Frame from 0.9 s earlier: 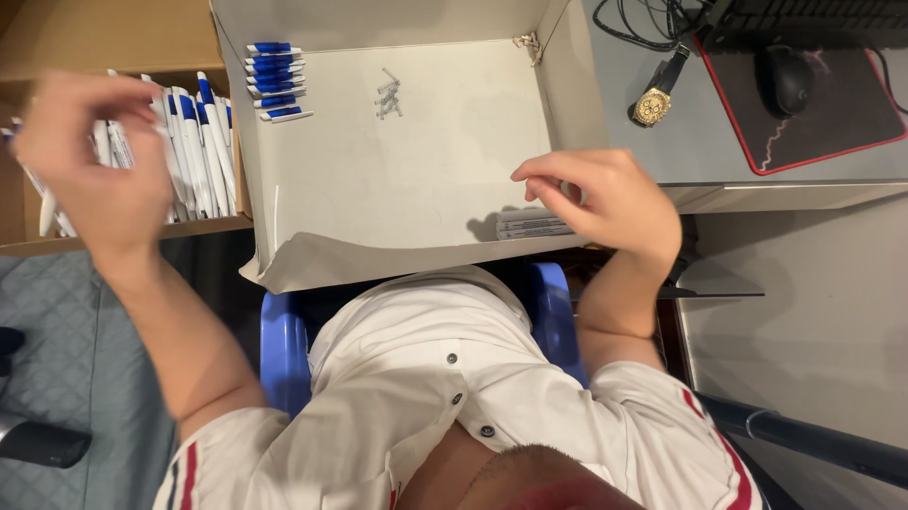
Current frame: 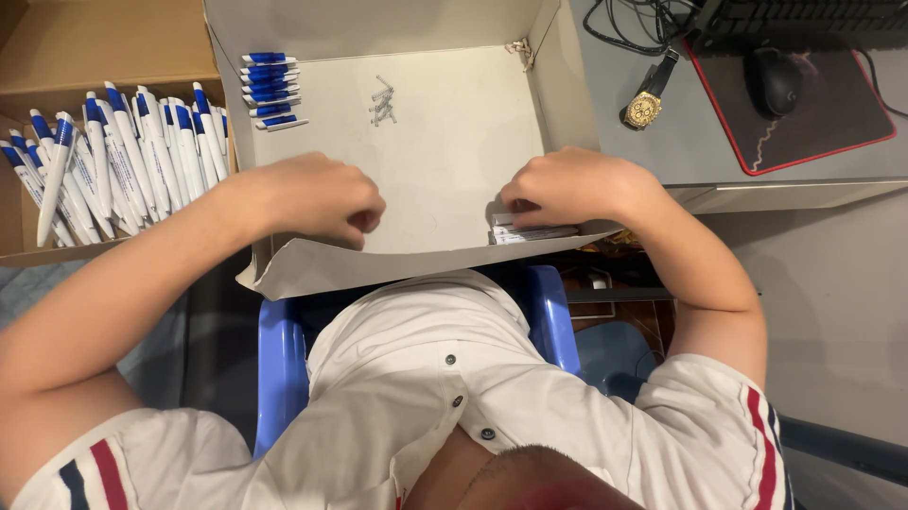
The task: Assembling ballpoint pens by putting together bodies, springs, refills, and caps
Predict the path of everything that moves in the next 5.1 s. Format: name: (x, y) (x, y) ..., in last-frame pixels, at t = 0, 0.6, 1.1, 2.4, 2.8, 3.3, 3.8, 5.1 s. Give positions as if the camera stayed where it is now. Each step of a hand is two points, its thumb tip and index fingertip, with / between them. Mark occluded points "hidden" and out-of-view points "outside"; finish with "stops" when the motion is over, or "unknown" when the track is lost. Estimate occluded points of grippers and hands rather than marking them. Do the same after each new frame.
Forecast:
small metal spring: (382, 81) (382, 81) (382, 81) (382, 81) hidden hidden hidden (428, 179)
left hand: (355, 246)/(354, 235) (342, 259)/(346, 255) (336, 260)/(336, 266) (361, 81)/(347, 85) (374, 80)/(376, 70) (367, 84)/(362, 85) (366, 85)/(362, 75) (417, 187)/(386, 177)
right hand: (521, 225)/(522, 215) (527, 229)/(528, 218) (523, 222)/(524, 218) (521, 221)/(538, 217) (521, 214)/(543, 213) (518, 215)/(534, 210) (517, 215)/(528, 210) (474, 194)/(475, 175)

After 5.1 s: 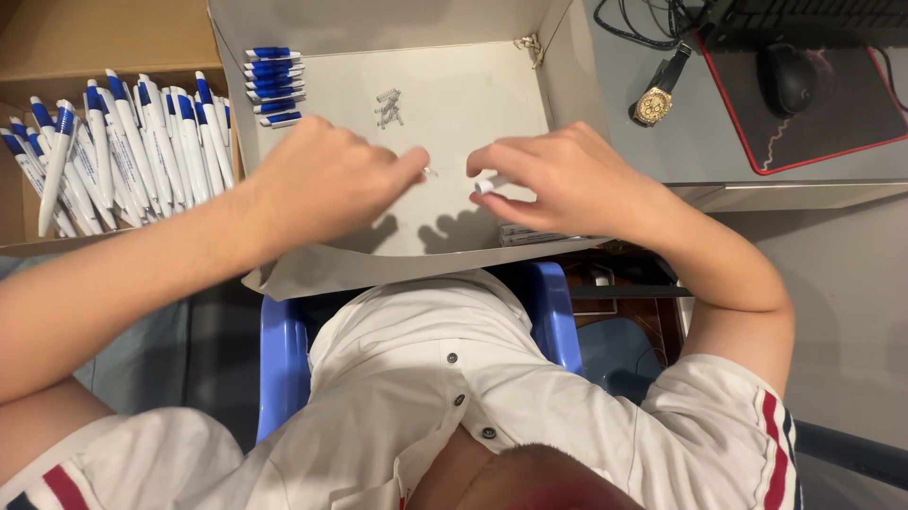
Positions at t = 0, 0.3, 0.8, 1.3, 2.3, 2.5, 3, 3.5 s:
white pen barrel: (492, 183) (478, 211) (480, 205) (512, 202) (516, 203) (512, 204) (507, 207) (498, 163)
small metal spring: (431, 173) (448, 208) (447, 200) (474, 185) (459, 179) (455, 181) (449, 181) (441, 182)
left hand: (420, 181)/(389, 170) (384, 194)/(414, 198) (444, 204)/(414, 193) (397, 157)/(430, 176) (442, 168)/(398, 183) (447, 174)/(403, 184) (458, 181)/(417, 183) (411, 175)/(402, 179)
right hand: (479, 189)/(480, 170) (484, 196)/(467, 192) (491, 192)/(467, 187) (511, 203)/(494, 183) (476, 169)/(488, 172) (471, 174)/(483, 173) (468, 176)/(482, 176) (483, 178)/(477, 148)

